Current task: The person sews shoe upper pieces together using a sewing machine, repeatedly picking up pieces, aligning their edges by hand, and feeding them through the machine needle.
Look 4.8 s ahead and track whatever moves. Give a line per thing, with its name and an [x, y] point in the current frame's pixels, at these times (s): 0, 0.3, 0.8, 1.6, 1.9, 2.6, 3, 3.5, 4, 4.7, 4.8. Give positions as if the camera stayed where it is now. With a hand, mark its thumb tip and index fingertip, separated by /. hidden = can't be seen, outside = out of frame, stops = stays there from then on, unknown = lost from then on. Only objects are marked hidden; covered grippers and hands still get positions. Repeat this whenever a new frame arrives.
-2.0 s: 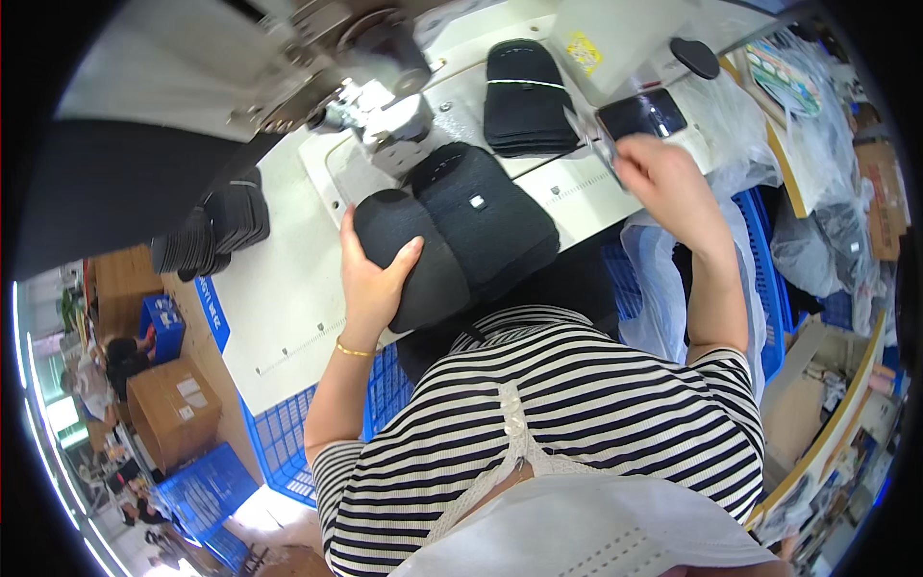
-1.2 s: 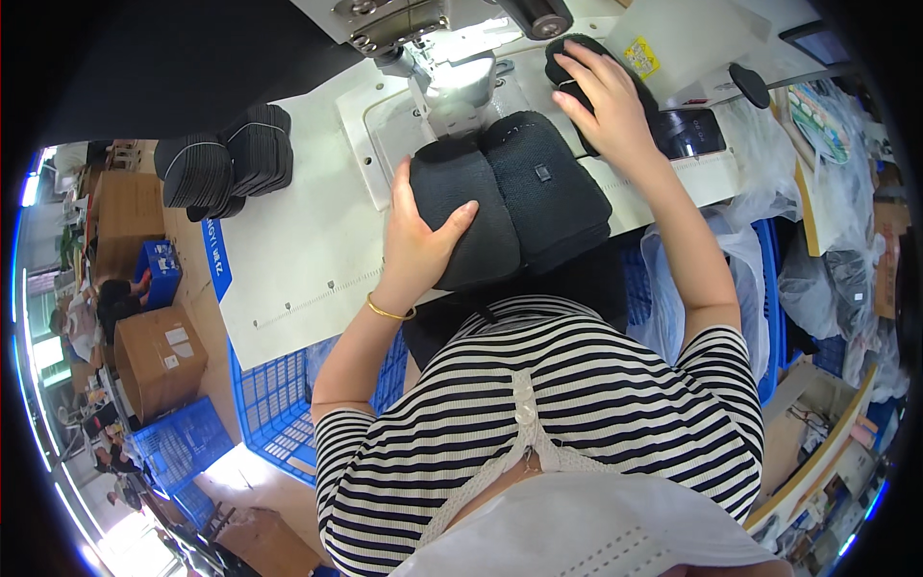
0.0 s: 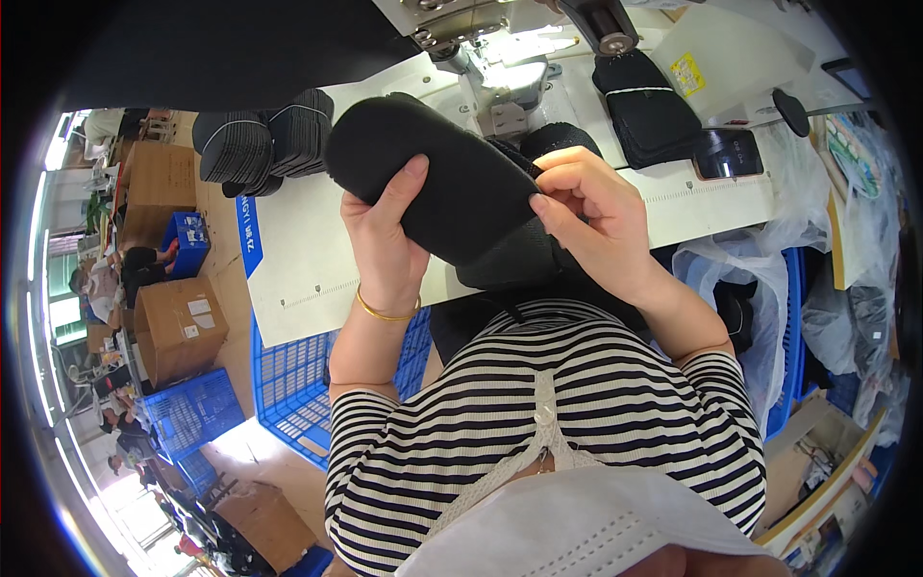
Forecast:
black shoe tongue lining: [430, 179] [428, 181] [420, 171] [435, 115] [443, 106] [455, 103] [451, 98] [464, 105] [446, 97] [441, 92] [438, 90]
black mesh shoe tongue: [498, 153] [419, 109] [403, 94] hidden hidden hidden hidden hidden hidden hidden hidden
left hand: [411, 165]/[399, 141] [410, 169]/[392, 137] [398, 159]/[375, 126] [419, 79]/[407, 64] [417, 62]/[407, 45] [476, 161]/[460, 111] [463, 158]/[482, 125] [455, 150]/[461, 114] [459, 142]/[473, 113] [458, 162]/[474, 129] [459, 159]/[474, 126]
right hand: [536, 204]/[538, 194] [534, 197]/[537, 190] [525, 206]/[516, 175] [504, 141]/[494, 159] [507, 127]/[499, 149] [494, 138]/[488, 151] [484, 155]/[465, 142] [483, 147]/[458, 138] [483, 144]/[457, 137] stops

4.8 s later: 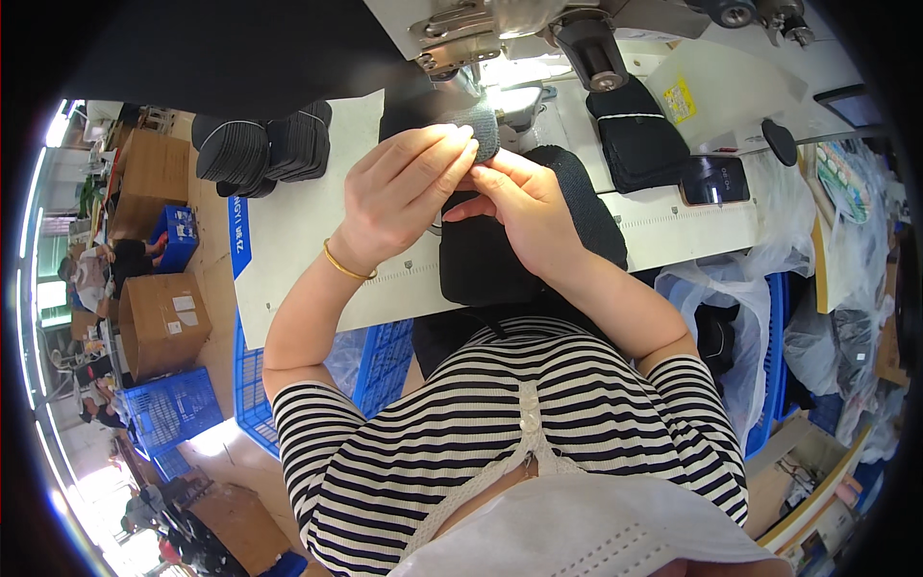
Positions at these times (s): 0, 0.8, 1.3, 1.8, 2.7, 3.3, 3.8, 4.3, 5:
black shoe tongue lining: [433, 111] [411, 95] [408, 84] [396, 94] [432, 112] [406, 145] [436, 149] [442, 152] [421, 135]
black mesh shoe tongue: hidden hidden hidden hidden [445, 185] [498, 186] hidden hidden hidden
left hand: [449, 177]/[466, 145] [441, 152]/[456, 116] [445, 148]/[459, 106] [473, 160]/[463, 119] [418, 158]/[455, 123] [462, 175]/[484, 133] [460, 201]/[480, 174] [469, 209]/[494, 194] [462, 183]/[479, 159]
right hand: [474, 167]/[442, 156] [461, 141]/[432, 132] [455, 141]/[427, 123] [466, 152]/[436, 127] [449, 161]/[430, 165] [491, 155]/[466, 157] [499, 190]/[486, 206] [504, 195]/[503, 211] [502, 173]/[497, 194]

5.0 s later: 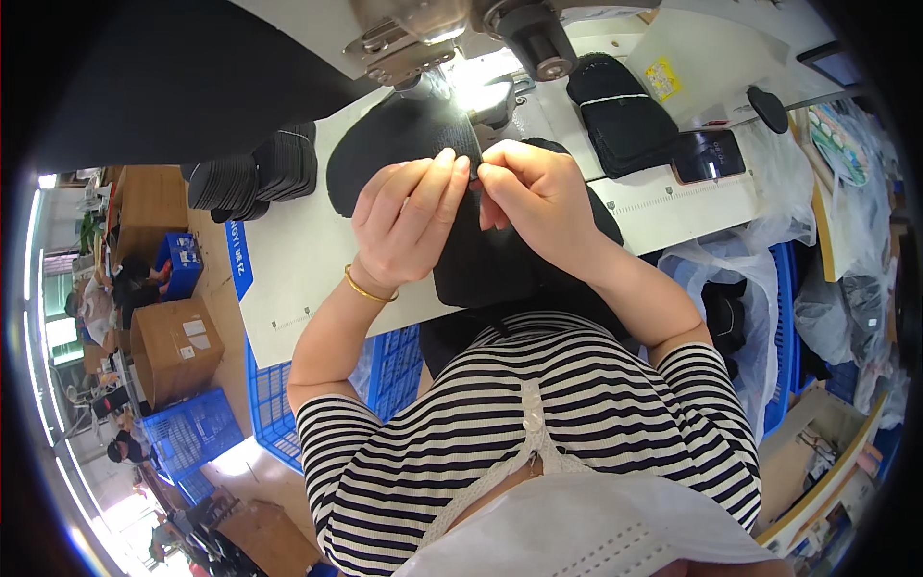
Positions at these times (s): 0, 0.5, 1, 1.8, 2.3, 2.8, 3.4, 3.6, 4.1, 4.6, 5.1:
black shoe tongue lining: [401, 143] [347, 131] [335, 140] [365, 165] [424, 132] [400, 129] [401, 151] [403, 150] [371, 130] [436, 153] hidden
black mesh shoe tongue: [596, 224] [596, 224] [596, 224] [596, 224] [596, 224] [596, 224] [596, 224] [596, 224] [596, 224] [596, 224] [524, 214]
left hand: [447, 187]/[461, 162] [433, 153]/[445, 122] [429, 140]/[436, 106] [441, 147]/[440, 116] [438, 165]/[415, 96] [407, 163]/[429, 124] [438, 200]/[457, 161] [444, 204]/[463, 166] [443, 148]/[451, 127] [425, 145]/[425, 116] [350, 49]/[342, 37]
right hand: [485, 173]/[483, 194] [473, 134]/[465, 158] [476, 159]/[465, 176] [465, 173]/[459, 191] [467, 165]/[458, 163] [448, 162]/[451, 175] [466, 172]/[466, 182] [473, 171]/[469, 177] [464, 151]/[457, 158] [489, 157]/[489, 155] [549, 212]/[569, 158]

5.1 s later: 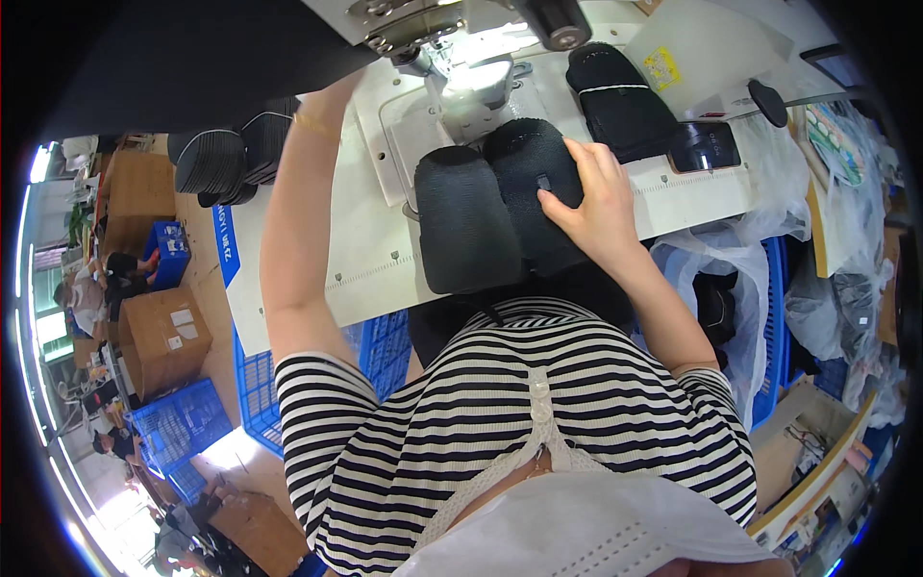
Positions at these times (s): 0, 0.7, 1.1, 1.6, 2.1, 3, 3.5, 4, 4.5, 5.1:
black shoe tongue lining: [467, 219] [437, 157] [429, 159] [429, 155] [436, 102] [458, 105] [453, 89] [447, 87] [445, 78] [422, 58]
black mesh shoe tongue: [539, 190] [547, 137] [508, 134] [434, 73] hidden hidden hidden hidden hidden hidden
left hand: [386, 15]/[379, 3] [459, 152]/[453, 124] [415, 146]/[404, 116] [415, 138]/[395, 101] [427, 58]/[418, 44] [476, 124]/[460, 75] [464, 141]/[486, 111] [462, 140]/[488, 119] [455, 133]/[479, 110] [451, 112]/[470, 82]
right hand: [562, 194]/[587, 144] [586, 143]/[587, 116] [532, 192]/[527, 176] [524, 174]/[525, 165] [504, 121]/[489, 131] [504, 118]/[491, 124] [492, 137]/[468, 138] [490, 138]/[460, 136] [480, 134]/[450, 128] [469, 123]/[446, 98]

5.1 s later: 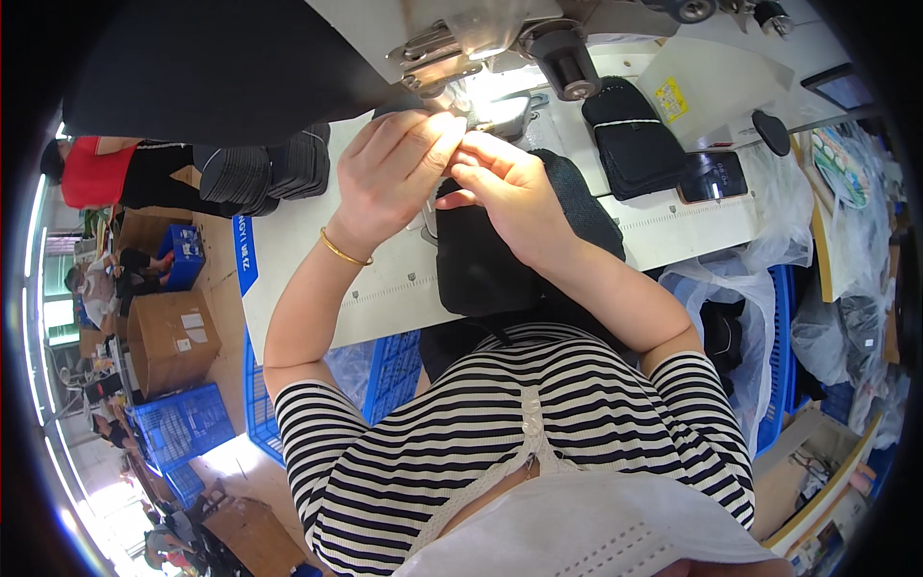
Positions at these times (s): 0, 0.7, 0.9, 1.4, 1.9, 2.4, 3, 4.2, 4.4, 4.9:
black shoe tongue lining: [404, 104] [397, 110] [394, 111] [434, 125] [417, 146] [429, 168] [429, 162] [343, 142] [348, 157] [353, 155]
left hand: [436, 157]/[453, 127] [452, 158]/[456, 132] [454, 159]/[454, 135] [424, 157]/[441, 124] [456, 186]/[476, 151] [460, 231]/[480, 202] [459, 203]/[475, 193] [439, 149]/[449, 117] [446, 159]/[452, 123] [429, 147]/[441, 112]
right hand: [455, 167]/[430, 143] [461, 174]/[438, 138] [462, 173]/[438, 138] [463, 183]/[447, 149] [484, 188]/[458, 178] [499, 204]/[489, 221] [502, 199]/[497, 218] [489, 160]/[476, 178] [489, 163]/[476, 181] [493, 171]/[478, 185]

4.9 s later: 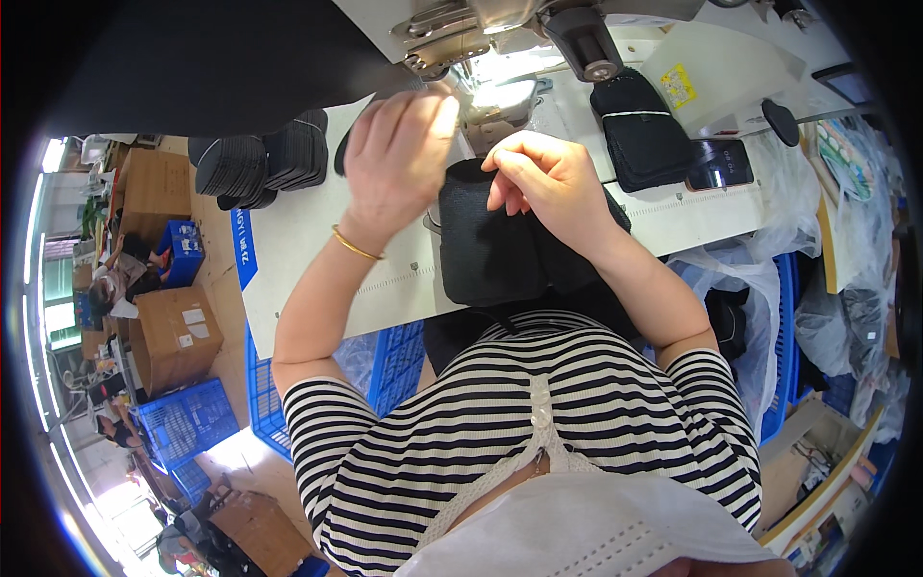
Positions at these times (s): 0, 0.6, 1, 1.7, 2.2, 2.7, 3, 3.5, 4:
black shoe tongue lining: [353, 141] [425, 132] [428, 140] [390, 101] [387, 130] hidden hidden hidden hidden
black shoe tongue lining: [487, 235] [487, 235] [487, 235] [487, 235] [487, 235] [487, 235] [487, 235] [496, 248] [430, 190]
black mesh shoe tongue: [565, 260] [565, 260] [565, 260] [565, 260] [582, 238] [562, 209] [559, 212] [578, 227] [503, 162]
left hand: [433, 132]/[446, 96] [447, 185]/[471, 148] [472, 184]/[489, 155] [455, 132]/[474, 107] [355, 109]/[371, 103] [352, 71]/[354, 72] [377, 125]/[365, 114] [453, 207]/[413, 170] [416, 162]/[398, 134]
right hand: [500, 157]/[485, 172] [477, 173]/[466, 179] [498, 165]/[481, 163] [485, 139]/[479, 147] [532, 186]/[556, 148] [538, 214]/[572, 157] [535, 210]/[561, 161] [559, 178]/[567, 164] [520, 200]/[509, 190]

